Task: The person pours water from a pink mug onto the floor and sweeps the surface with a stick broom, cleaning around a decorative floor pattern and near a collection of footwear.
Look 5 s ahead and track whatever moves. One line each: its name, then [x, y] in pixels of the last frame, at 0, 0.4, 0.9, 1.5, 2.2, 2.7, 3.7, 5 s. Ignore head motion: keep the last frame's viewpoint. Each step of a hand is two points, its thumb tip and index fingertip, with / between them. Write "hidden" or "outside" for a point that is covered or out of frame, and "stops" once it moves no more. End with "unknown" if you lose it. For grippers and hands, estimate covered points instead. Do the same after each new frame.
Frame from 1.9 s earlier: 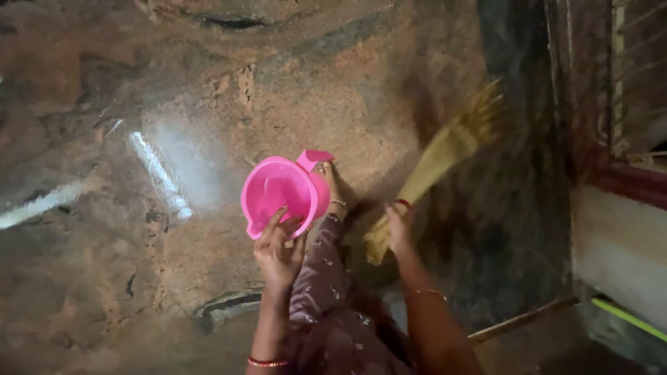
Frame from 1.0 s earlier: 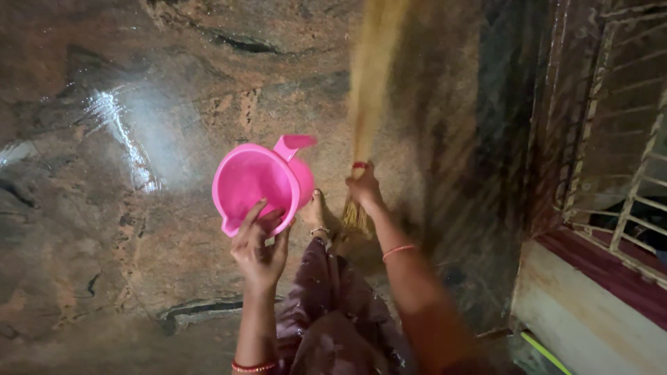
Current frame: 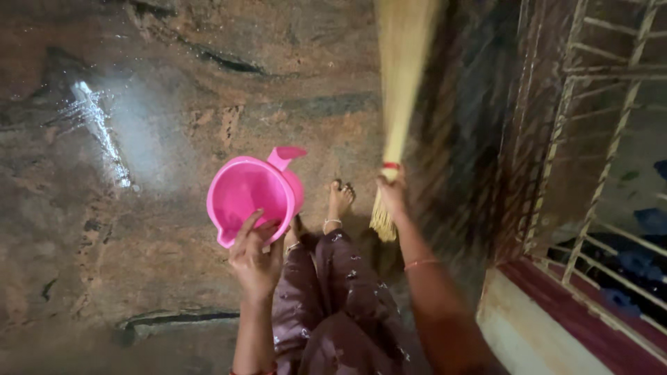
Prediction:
pink plastic mug: [254, 198] [289, 181] [292, 175] [246, 216] [233, 285] [226, 315] [165, 331] [44, 327]
straw stick broom with red band: [398, 104] [417, 73] [477, 37] [331, 96] [359, 98] [262, 200] [212, 207] [175, 3]
left hand: [278, 224]/[270, 227] [312, 215]/[307, 210] [316, 209]/[314, 205] [282, 232]/[273, 243] [268, 296]/[262, 307] [259, 322]/[253, 330] [202, 331]/[195, 338] [81, 326]/[74, 337]
right hand: [376, 175]/[387, 161] [401, 125]/[405, 120] [450, 90]/[457, 83] [338, 181]/[353, 165] [437, 133]/[440, 128] [361, 196]/[345, 190] [288, 187]/[289, 184] [248, 121]/[234, 91]

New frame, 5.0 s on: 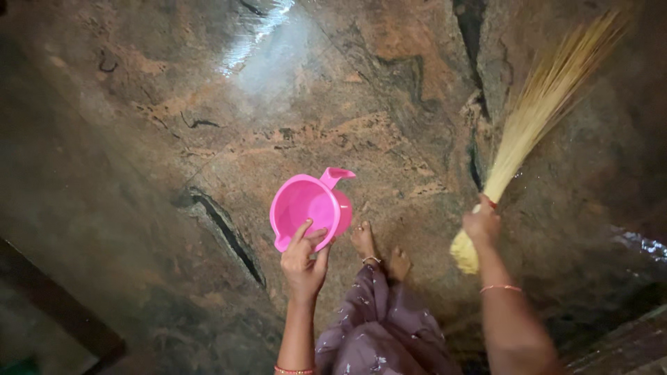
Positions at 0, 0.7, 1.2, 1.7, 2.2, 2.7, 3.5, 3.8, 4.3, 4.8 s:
pink plastic mug: [310, 211] [285, 188] [278, 144] [257, 118] [220, 56] outside outside outside outside outside
straw stick broom with red band: [521, 135] [462, 92] [266, 145] [470, 12] [296, 33] outside outside outside outside outside
left hand: [328, 237]/[321, 239] [309, 211]/[301, 215] [303, 168]/[296, 170] [282, 137]/[275, 137] [243, 81]/[235, 83] [209, 18]/[201, 17] outside outside outside outside
right hand: [462, 212]/[476, 191] [442, 171]/[449, 149] [369, 184]/[361, 176] [428, 102]/[440, 80] [353, 101]/[345, 86] [352, 60]/[359, 38] outside [304, 14]/outside outside outside

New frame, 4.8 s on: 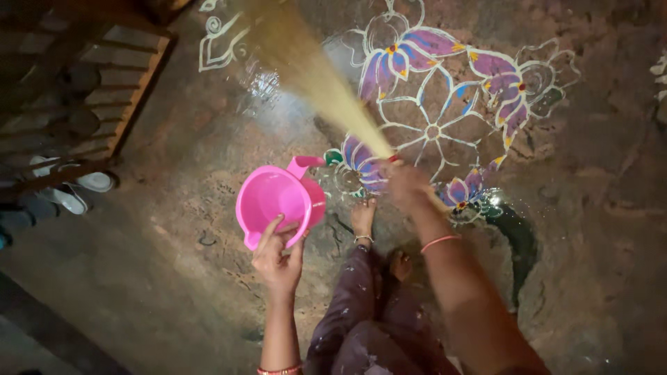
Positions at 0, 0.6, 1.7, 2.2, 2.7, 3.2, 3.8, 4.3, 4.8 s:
pink plastic mug: [279, 204] [320, 170] [401, 224] [433, 287] [444, 311] [430, 324] [467, 342] [478, 334] [503, 345]
straw stick broom with red band: [349, 115] [457, 134] [534, 197] [494, 233] [554, 297] [492, 305] [482, 307] [495, 336] [483, 277]
left hand: [302, 229]/[293, 234] [336, 199]/[326, 205] [404, 255]/[400, 255] [432, 314]/[430, 316] [439, 339]/[435, 340] [422, 349]/[418, 352] [457, 364]/[453, 367] [466, 357]/[464, 357] [491, 368]/[490, 371]
right hand: [392, 182]/[391, 174] [412, 216]/[426, 193] [496, 260]/[505, 246] [457, 301]/[466, 284] [493, 335]/[504, 319] [462, 374]/[465, 356] [427, 316]/[442, 307] [451, 325]/[464, 325] [442, 343]/[458, 328]

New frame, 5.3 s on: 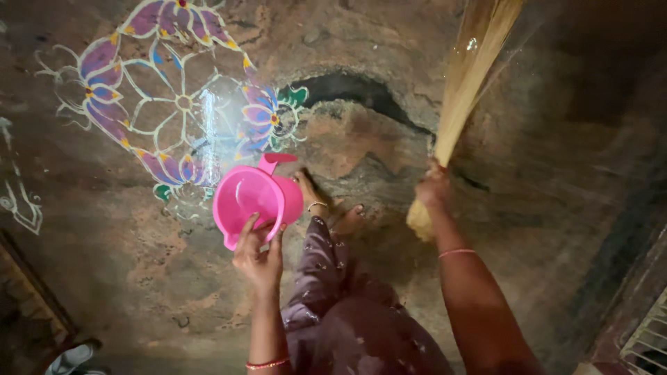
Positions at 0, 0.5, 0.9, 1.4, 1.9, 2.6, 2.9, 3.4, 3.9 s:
pink plastic mug: [255, 203] [206, 177] [167, 158] [155, 162] [165, 165] [232, 164] [240, 171] [261, 170] [290, 182]
straw stick broom with red band: [459, 109] [293, 72] [435, 51] [231, 44] [442, 47] [458, 109] [401, 100] [450, 128] [476, 96]
left hand: [280, 224]/[273, 229] [233, 202]/[225, 202] [198, 181]/[190, 180] [188, 182]/[180, 184] [195, 186]/[187, 187] [254, 192]/[247, 193] [261, 198]/[253, 198] [280, 197]/[273, 197] [309, 209]/[301, 209]
right hand: [422, 182]/[428, 159] [346, 128]/[342, 122] [399, 129]/[401, 104] [278, 103]/[265, 83] [413, 130]/[415, 110] [398, 170]/[413, 154] [357, 141]/[373, 128] [392, 192]/[409, 168] [433, 127]/[436, 126]

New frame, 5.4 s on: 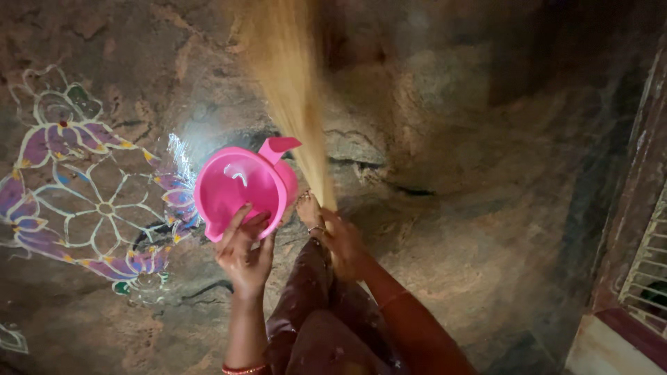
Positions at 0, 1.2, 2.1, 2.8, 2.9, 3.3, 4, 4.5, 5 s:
pink plastic mug: [245, 193] [331, 211] [352, 207] [379, 189] [380, 187] [384, 182] [387, 179] [383, 183] [373, 203]
straw stick broom with red band: [304, 130] [500, 106] [416, 108] [482, 173] [474, 155] [554, 92] [511, 83] [571, 118] [527, 107]
left hand: [269, 220]/[265, 221] [352, 239]/[349, 239] [366, 233]/[366, 232] [398, 216]/[395, 212] [398, 213]/[394, 210] [397, 211]/[400, 208] [399, 212]/[402, 208] [398, 210]/[400, 210] [390, 229]/[389, 228]
right hand: [333, 215]/[340, 194] [462, 183]/[474, 166] [439, 185]/[445, 166] [430, 202]/[445, 188] [424, 182]/[434, 173] [509, 126]/[519, 117] [511, 142]/[523, 126] [527, 147]/[542, 137] [485, 141]/[485, 140]

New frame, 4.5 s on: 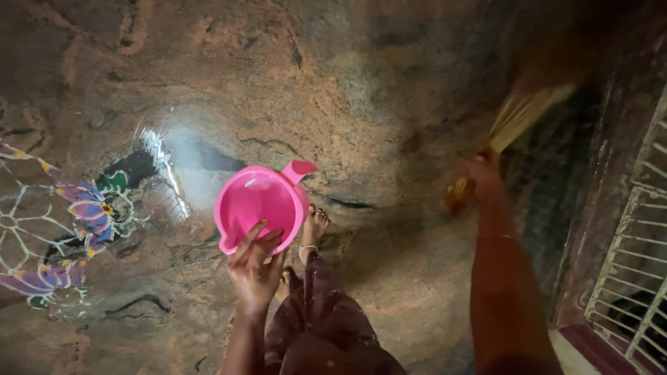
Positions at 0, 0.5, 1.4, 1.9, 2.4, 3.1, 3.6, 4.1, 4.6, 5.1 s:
pink plastic mug: [261, 208] [241, 233] outside outside outside outside outside outside outside outside
straw stick broom with red band: [508, 127] [455, 116] [210, 265] outside outside outside outside outside outside outside
left hand: [279, 238]/[277, 239] [264, 261]/[258, 261] outside outside outside outside outside outside outside outside
right hand: [463, 158]/[481, 147] [413, 153]/[415, 151] [234, 294]/[238, 289] outside outside outside outside outside outside outside

